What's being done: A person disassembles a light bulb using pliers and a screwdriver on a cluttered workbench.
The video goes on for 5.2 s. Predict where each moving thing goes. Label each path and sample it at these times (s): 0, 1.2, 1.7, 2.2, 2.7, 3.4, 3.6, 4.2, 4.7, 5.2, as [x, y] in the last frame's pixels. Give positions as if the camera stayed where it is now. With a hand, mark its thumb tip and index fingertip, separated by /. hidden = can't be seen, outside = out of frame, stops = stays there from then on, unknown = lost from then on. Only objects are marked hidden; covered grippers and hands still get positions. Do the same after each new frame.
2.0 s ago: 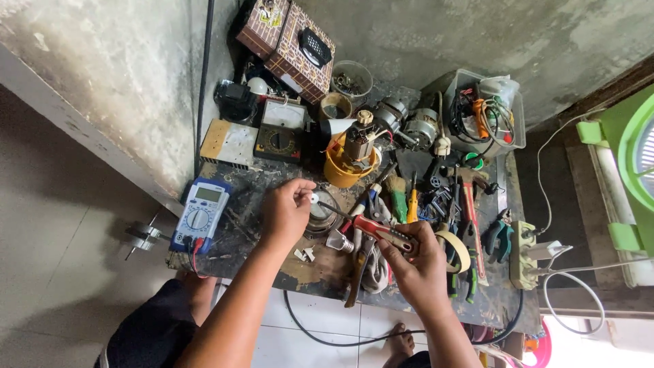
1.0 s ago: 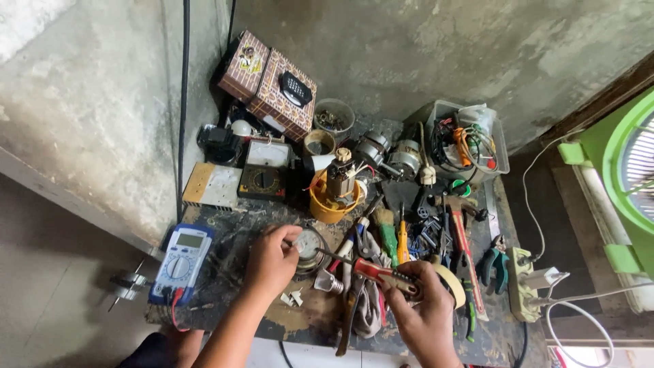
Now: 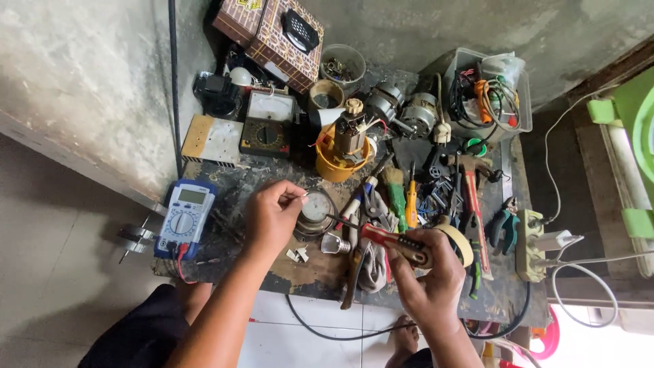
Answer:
red-handled screwdriver: [386, 238] [391, 241] [435, 227] [397, 217] [400, 225] stops
white light bulb housing: [333, 244] [333, 244] [333, 244] [333, 244] [330, 237] [313, 241] [314, 242] [317, 243] [316, 234] [317, 235]
left hand: [304, 199]/[305, 197] [313, 225]/[300, 183] [314, 219]/[303, 178] [310, 230]/[292, 185] [287, 249]/[284, 204] [298, 238]/[305, 238] [304, 241]/[309, 235] [303, 240]/[302, 249] [303, 236]/[301, 239] [305, 237]/[303, 238]
right hand: [393, 251]/[408, 240] [399, 251]/[412, 241] [442, 239]/[465, 232] [393, 234]/[411, 232] [337, 253]/[343, 234] [318, 256]/[325, 234] [320, 252]/[323, 232] [312, 244]/[306, 230] [319, 239]/[322, 250] [325, 243]/[323, 252]

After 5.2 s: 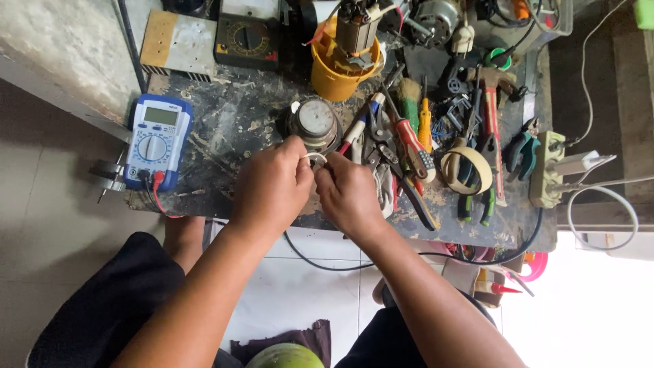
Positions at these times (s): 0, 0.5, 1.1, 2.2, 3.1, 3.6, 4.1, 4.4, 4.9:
red-handled screwdriver: [413, 148] [413, 148] [413, 148] [413, 148] [413, 148] [413, 148] [413, 148] [413, 148] [467, 139]
white light bulb housing: [316, 160] [320, 155] [367, 107] [363, 100] stops
white plastic fragments: [293, 184] [293, 184] [293, 184] [285, 186] [278, 220] [271, 223] [265, 227] [269, 230] [271, 242]
large yellow-handled pliers: [386, 162] [386, 162] [386, 162] [386, 162] [386, 162] [386, 162] [386, 162] [382, 153] [429, 134]
grey rag: [385, 192] [385, 192] [385, 192] [385, 192] [385, 192] [385, 192] [385, 192] [367, 168] [410, 131]
green-handled paintbrush: [410, 102] [410, 102] [410, 102] [410, 102] [410, 102] [410, 102] [410, 102] [410, 102] [446, 96]
roll of masking tape: [465, 171] [465, 171] [465, 171] [465, 171] [465, 171] [465, 171] [465, 171] [465, 171] [500, 172]
left hand: [302, 163]/[298, 163] [304, 157]/[305, 156] [279, 158]/[284, 154] [268, 223]/[272, 233] [269, 205]/[273, 208] [275, 213]/[280, 210] [268, 212]/[272, 227] [260, 216]/[268, 213] [262, 227]/[276, 210]
right hand: [324, 170]/[322, 181] [319, 172]/[319, 157] [392, 124]/[407, 104] [291, 197]/[287, 175] [290, 191]/[277, 174] [270, 242]/[262, 231] [270, 256]/[262, 243] [351, 208]/[353, 187] [401, 176]/[408, 161]

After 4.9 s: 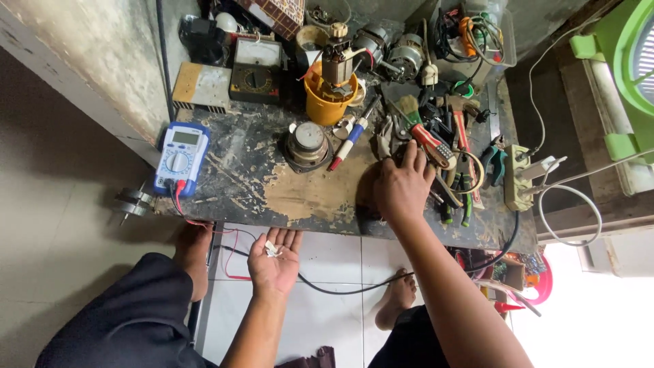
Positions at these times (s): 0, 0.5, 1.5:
white plastic fragments: [272, 249] [272, 258] [292, 271]
large yellow-handled pliers: [401, 143] [415, 167] [415, 167]
grey rag: [386, 143] [401, 181] [401, 181]
white marker with red and blue ends: [348, 143] [360, 135] [473, 168]
left hand: [264, 235]/[277, 222] [267, 242]/[283, 228] [284, 245]/[316, 220]
right hand: [383, 182]/[388, 170] [345, 171]/[340, 163] [380, 246]/[360, 223]

